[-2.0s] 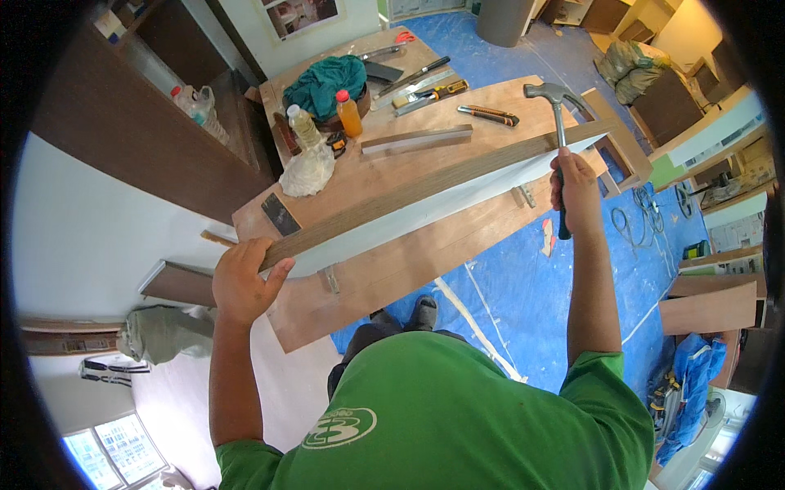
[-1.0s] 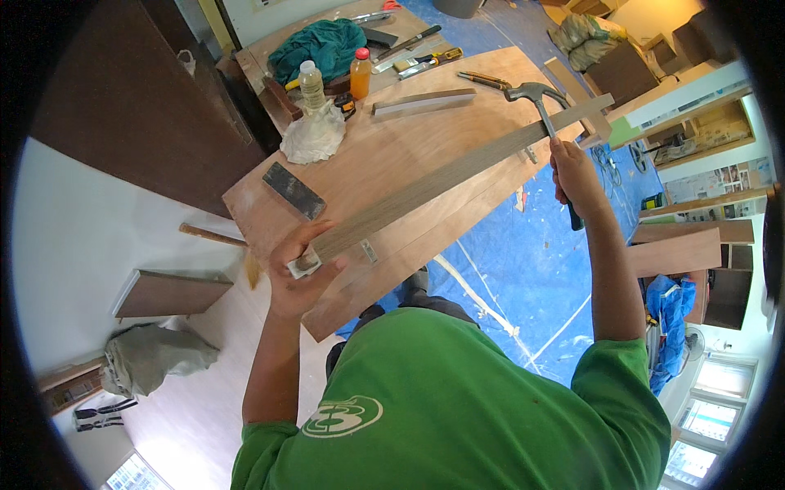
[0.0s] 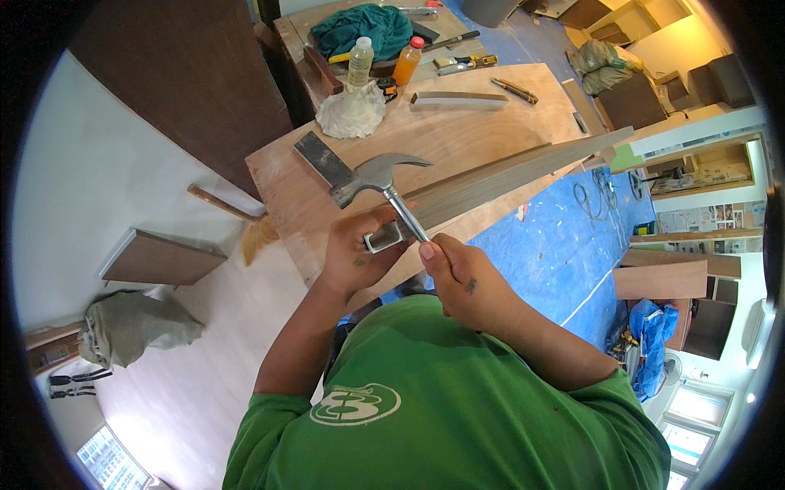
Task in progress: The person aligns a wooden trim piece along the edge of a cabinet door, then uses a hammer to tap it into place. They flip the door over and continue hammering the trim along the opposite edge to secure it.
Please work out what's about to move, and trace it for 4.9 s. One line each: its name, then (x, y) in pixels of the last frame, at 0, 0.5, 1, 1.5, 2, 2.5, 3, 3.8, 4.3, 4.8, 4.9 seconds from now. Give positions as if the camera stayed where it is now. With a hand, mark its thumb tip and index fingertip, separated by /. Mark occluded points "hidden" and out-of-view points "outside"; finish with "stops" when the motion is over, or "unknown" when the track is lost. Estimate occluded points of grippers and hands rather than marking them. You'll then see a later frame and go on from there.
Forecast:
steel claw hammer: (408, 218) (412, 221) (493, 166) (483, 152) (481, 150) (477, 151) (472, 154) (484, 142) (509, 175) (486, 185) (475, 192)
wood-grain and white cabinet door with edge trim: (491, 184) (489, 189) (479, 179) (487, 168) (487, 168) (487, 167) (484, 167) (477, 167) (459, 171) stops
left hand: (409, 240)/(408, 207) (410, 244)/(409, 213) (408, 218)/(378, 190) (400, 196)/(375, 198) (379, 198)/(377, 197) (370, 207)/(376, 194) (362, 199)/(372, 196) (409, 207)/(375, 177) (419, 204)/(386, 189) (423, 203)/(390, 186) (423, 204)/(391, 185)
right hand: (424, 246)/(431, 269) (423, 250)/(424, 276) (485, 202)/(483, 215) (476, 177)/(472, 193) (476, 177)/(474, 194) (473, 179)/(472, 195) (470, 176)/(466, 194) (482, 172)/(476, 186) (523, 220)/(518, 209) (510, 222)/(506, 208) (506, 224)/(503, 210)

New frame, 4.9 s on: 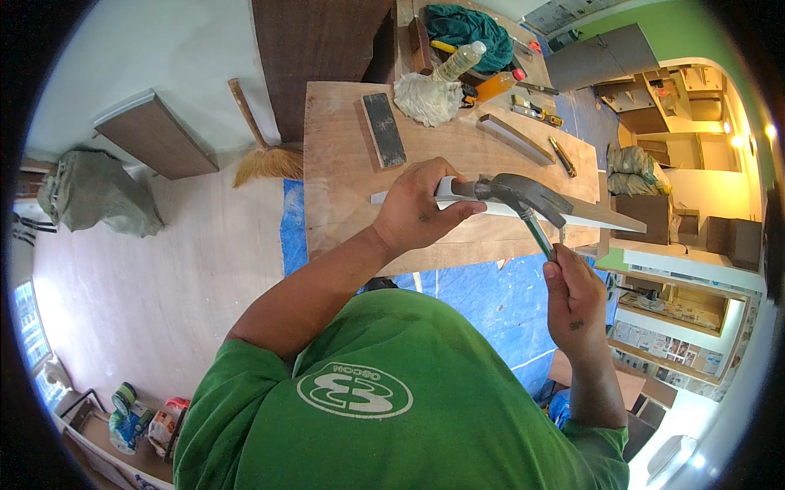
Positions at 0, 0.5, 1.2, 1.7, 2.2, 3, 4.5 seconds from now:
steel claw hammer: (535, 227) (543, 212) (543, 214) (548, 208) (539, 216) (541, 213) (476, 193)
left hand: (478, 213)/(456, 181) (483, 210)/(455, 183) (482, 212)/(455, 181) (480, 209)/(453, 177) (480, 209)/(454, 178) (476, 208)/(453, 178) (457, 200)/(441, 181)
right hand: (549, 265)/(550, 252) (556, 249)/(555, 237) (559, 250)/(559, 240) (558, 245)/(560, 241) (555, 251)/(556, 243) (554, 247)/(551, 249) (476, 220)/(459, 237)

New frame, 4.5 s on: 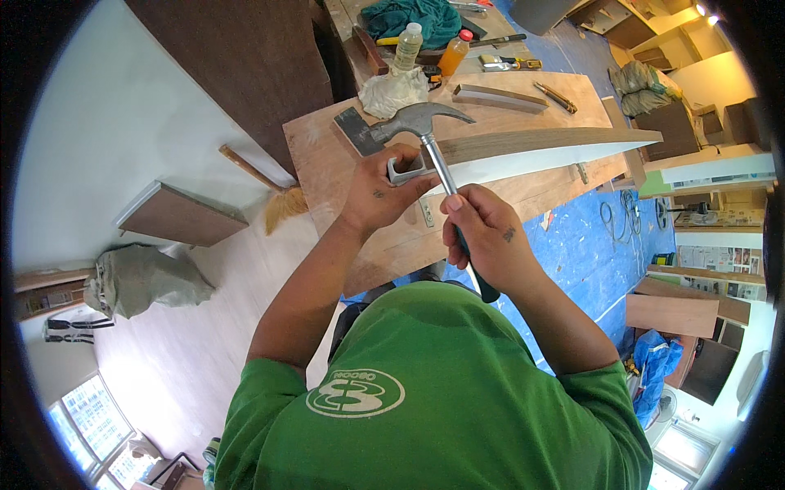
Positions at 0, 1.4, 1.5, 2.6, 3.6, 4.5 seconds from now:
steel claw hammer: (442, 169) (576, 161) (577, 162) (595, 146) (529, 156) (640, 148)
wood-grain and white cabinet door with edge trim: (515, 152) (524, 157) (523, 158) (531, 157) (575, 151) (581, 150)
left hand: (436, 181)/(416, 169) (428, 186)/(412, 171) (427, 187)/(411, 172) (418, 192)/(405, 171) (508, 170)/(502, 140) (492, 178)/(457, 151)
right hand: (449, 195)/(443, 216) (574, 175)/(566, 195) (574, 174)/(566, 195) (596, 156)/(590, 182) (542, 174)/(537, 206) (643, 154)/(638, 173)

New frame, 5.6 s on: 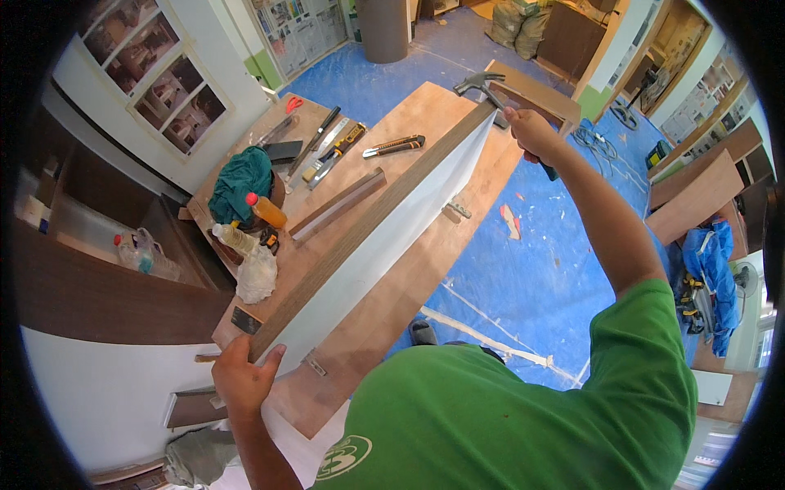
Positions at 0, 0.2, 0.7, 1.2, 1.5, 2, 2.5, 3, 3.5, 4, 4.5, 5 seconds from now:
steel claw hammer: (502, 110) (477, 131) (374, 235) (410, 217) (457, 165) (509, 113) (527, 94) (493, 131) (411, 216) (442, 167) (476, 148) (443, 171)
wood-grain and white cabinet door with edge trim: (386, 233) (384, 235) (364, 254) (378, 240) (380, 243) (388, 238) (386, 237) (377, 252) (356, 278) (349, 262) (329, 295) (296, 332)
left hand: (281, 354)/(252, 350) (285, 357)/(254, 358) (286, 353)/(256, 336) (343, 303)/(315, 284) (345, 308)/(314, 288) (346, 313)/(316, 293) (345, 312)/(315, 291) (352, 317)/(321, 293) (354, 317)/(327, 300) (319, 322)/(292, 295) (252, 402)/(228, 376) (274, 397)/(251, 372)
right hand: (501, 107)/(505, 133) (480, 132)/(490, 156) (398, 246)/(422, 264) (429, 226)/(457, 240) (474, 174)/(497, 196) (515, 115)/(532, 136) (531, 100)/(540, 124) (502, 131)/(518, 159) (425, 227)/(452, 253) (457, 180)/(463, 201) (479, 149)/(490, 170) (446, 173)/(460, 199)

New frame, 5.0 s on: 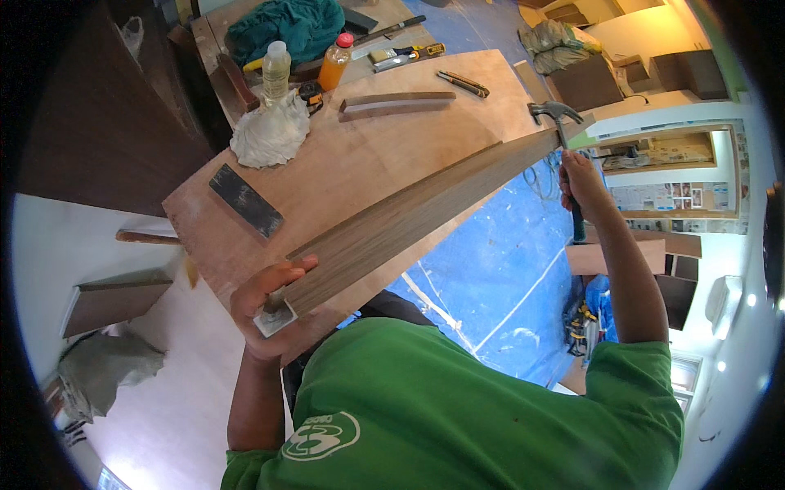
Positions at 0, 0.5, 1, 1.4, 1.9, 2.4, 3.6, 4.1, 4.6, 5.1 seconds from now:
steel claw hammer: (564, 147) (505, 183) (388, 254) (354, 278) (336, 289) (413, 267) (530, 172) (572, 143) (557, 158) (413, 253)
wood-grain and white cabinet door with edge trim: (411, 220) (378, 227) (366, 233) (362, 238) (368, 231) (367, 227) (373, 217) (370, 213) (373, 215) (402, 218)
left hand: (321, 309)/(294, 265) (333, 307)/(312, 271) (340, 310)/(320, 276) (343, 304)/(323, 274) (346, 297)/(328, 271) (342, 321)/(323, 282) (315, 309)/(314, 290) (313, 301)/(312, 291) (317, 312)/(312, 286) (335, 304)/(313, 275)
right hand: (565, 150)/(563, 172) (503, 199)/(505, 233) (380, 292)/(403, 324) (348, 321)/(378, 344) (335, 331)/(366, 353) (409, 300)/(426, 331) (532, 181)/(533, 219) (574, 145)/(574, 178) (556, 157)/(553, 195) (421, 270)/(428, 314)

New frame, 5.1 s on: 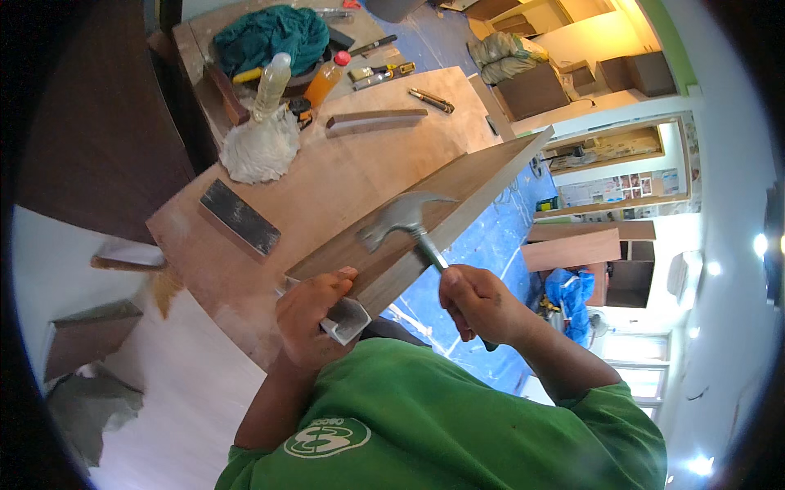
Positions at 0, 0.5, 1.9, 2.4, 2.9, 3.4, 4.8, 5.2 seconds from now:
steel claw hammer: (430, 251) (414, 241) (577, 140) (567, 147) (560, 139) (558, 139) (538, 157) (524, 161)
wood-grain and white cabinet door with edge trim: (423, 220) (488, 205) (483, 161) (489, 163) (490, 165) (493, 167) (482, 185) (470, 193)
left hand: (364, 307)/(344, 281) (388, 308)/(388, 273) (426, 226)/(407, 187) (444, 207)/(426, 178) (445, 209)/(426, 178) (449, 210)/(433, 176) (458, 206)/(434, 176) (431, 223)/(400, 195)
right hand: (443, 264)/(448, 304) (432, 259)/(430, 285) (576, 142)/(566, 147) (566, 152)/(559, 162) (563, 144)/(559, 156) (560, 148)/(556, 155) (548, 173)/(539, 160) (538, 178)/(527, 166)

